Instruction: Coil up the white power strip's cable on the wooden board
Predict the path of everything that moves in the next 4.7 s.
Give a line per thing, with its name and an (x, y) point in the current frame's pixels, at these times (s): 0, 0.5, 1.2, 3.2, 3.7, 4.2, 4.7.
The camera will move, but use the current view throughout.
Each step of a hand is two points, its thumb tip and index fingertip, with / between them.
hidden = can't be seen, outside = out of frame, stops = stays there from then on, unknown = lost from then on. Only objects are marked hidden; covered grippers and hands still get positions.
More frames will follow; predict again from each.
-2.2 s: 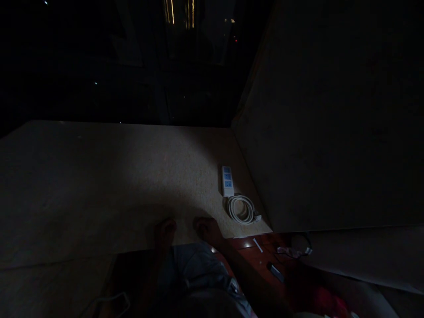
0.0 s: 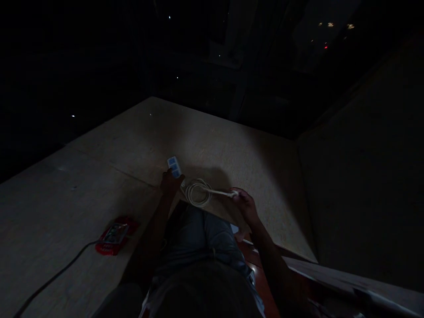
white power strip with cable: (175, 169) (152, 164) (151, 164) (161, 163) stops
left hand: (183, 175)/(172, 169) (163, 169)/(151, 166) (215, 187)/(211, 174) (251, 188)/(255, 198) (249, 193)/(247, 194) (250, 196)/(248, 196) (248, 195)/(246, 191)

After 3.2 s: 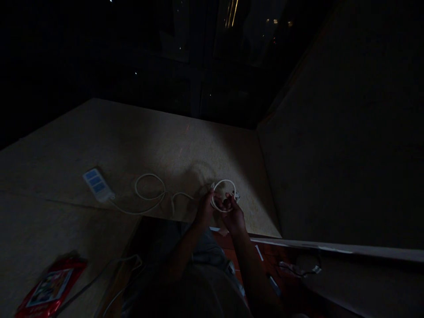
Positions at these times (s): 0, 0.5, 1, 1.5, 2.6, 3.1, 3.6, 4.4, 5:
white power strip with cable: (98, 185) (97, 185) (97, 185) (97, 185) (95, 186) (95, 186) (82, 190) (87, 189) (91, 188)
left hand: (213, 188)/(220, 197) (211, 194)/(212, 194) (214, 197)/(214, 197) (211, 197)/(211, 192) (152, 196)/(142, 190) unknown
right hand: (230, 195)/(228, 196) (232, 195)/(225, 196) (231, 197)/(223, 200) (237, 195)/(226, 198) (262, 186)/(252, 185) (279, 152)/(271, 160) (317, 106)/(306, 108) (220, 189)/(217, 181) (210, 197)/(210, 199)

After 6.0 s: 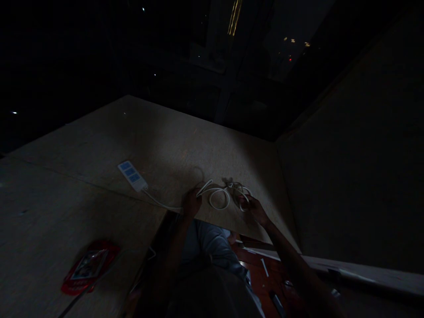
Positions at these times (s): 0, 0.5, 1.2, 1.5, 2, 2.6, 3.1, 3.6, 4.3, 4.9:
left hand: (200, 196)/(202, 189) (199, 195)/(202, 190) (200, 195)/(202, 190) (199, 198)/(201, 191) (198, 205)/(201, 190) (193, 183)/(198, 188) (194, 187)/(194, 180) (192, 189)/(195, 182) (215, 194)/(215, 196) (219, 193)/(218, 195)
right hand: (241, 200)/(238, 199) (242, 200)/(239, 200) (244, 201)/(240, 201) (245, 198)/(242, 199) (240, 191)/(233, 190) (209, 204)/(201, 200) (231, 215)/(229, 203) (235, 209)/(232, 203) (224, 190)/(218, 183) (229, 198)/(226, 182)

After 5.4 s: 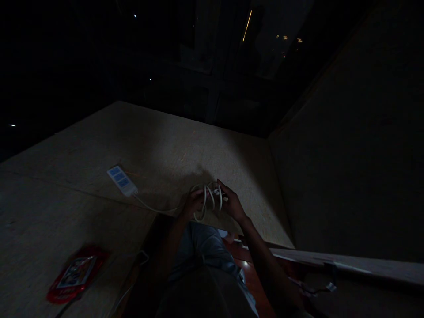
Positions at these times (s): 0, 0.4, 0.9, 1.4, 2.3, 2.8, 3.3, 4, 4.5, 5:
white power strip with cable: (122, 180) (122, 181) (122, 181) (120, 181) (119, 183) (119, 183) (119, 183) (141, 181) (150, 181) (149, 181)
left hand: (210, 194)/(211, 193) (199, 187)/(200, 189) (197, 189)/(197, 180) (182, 179)/(184, 177) (152, 179)/(150, 180) unknown
right hand: (218, 199)/(216, 180) (222, 196)/(222, 179) (229, 197)/(227, 180) (252, 191)/(248, 187) (290, 185)/(286, 184) unknown

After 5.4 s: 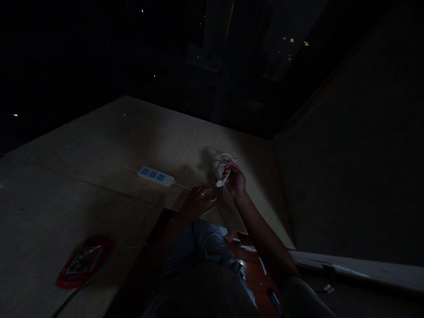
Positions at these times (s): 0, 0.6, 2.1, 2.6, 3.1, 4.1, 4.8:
white power strip with cable: (156, 177) (155, 176) (202, 189) stops
left hand: (207, 199)/(216, 198) (207, 191)/(208, 184) (181, 171)/(175, 171) (182, 177)/(179, 177) (187, 195)/(181, 188) (203, 186)/(202, 180) (231, 187)/(231, 183)
right hand: (230, 168)/(231, 162) (209, 209)/(199, 186) (284, 191)/(287, 189) (278, 198)/(278, 194) (271, 198)/(270, 197) (269, 201)/(268, 200) (268, 201)/(267, 201)

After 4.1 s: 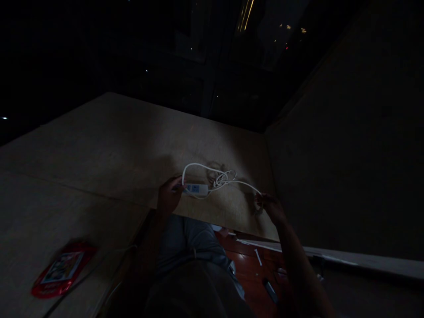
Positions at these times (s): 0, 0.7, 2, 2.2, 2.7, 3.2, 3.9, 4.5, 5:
white power strip with cable: (192, 189) (190, 188) (190, 183) (189, 184) (188, 183) stops
left hand: (186, 185)/(186, 179) (214, 186)/(214, 181) (192, 178)/(193, 176) (191, 176)/(195, 178) (203, 192)/(203, 174) (202, 188)/(208, 176) (198, 182)/(204, 178) (196, 181)/(199, 183) (197, 183)/(198, 185)
right hand: (258, 197)/(257, 196) (256, 197)/(256, 197) (266, 186)/(262, 186) (260, 181)/(256, 181) (242, 175)/(239, 178) (213, 174)/(213, 171) (203, 176)/(200, 165) (205, 176)/(200, 171) (234, 170)/(232, 169)

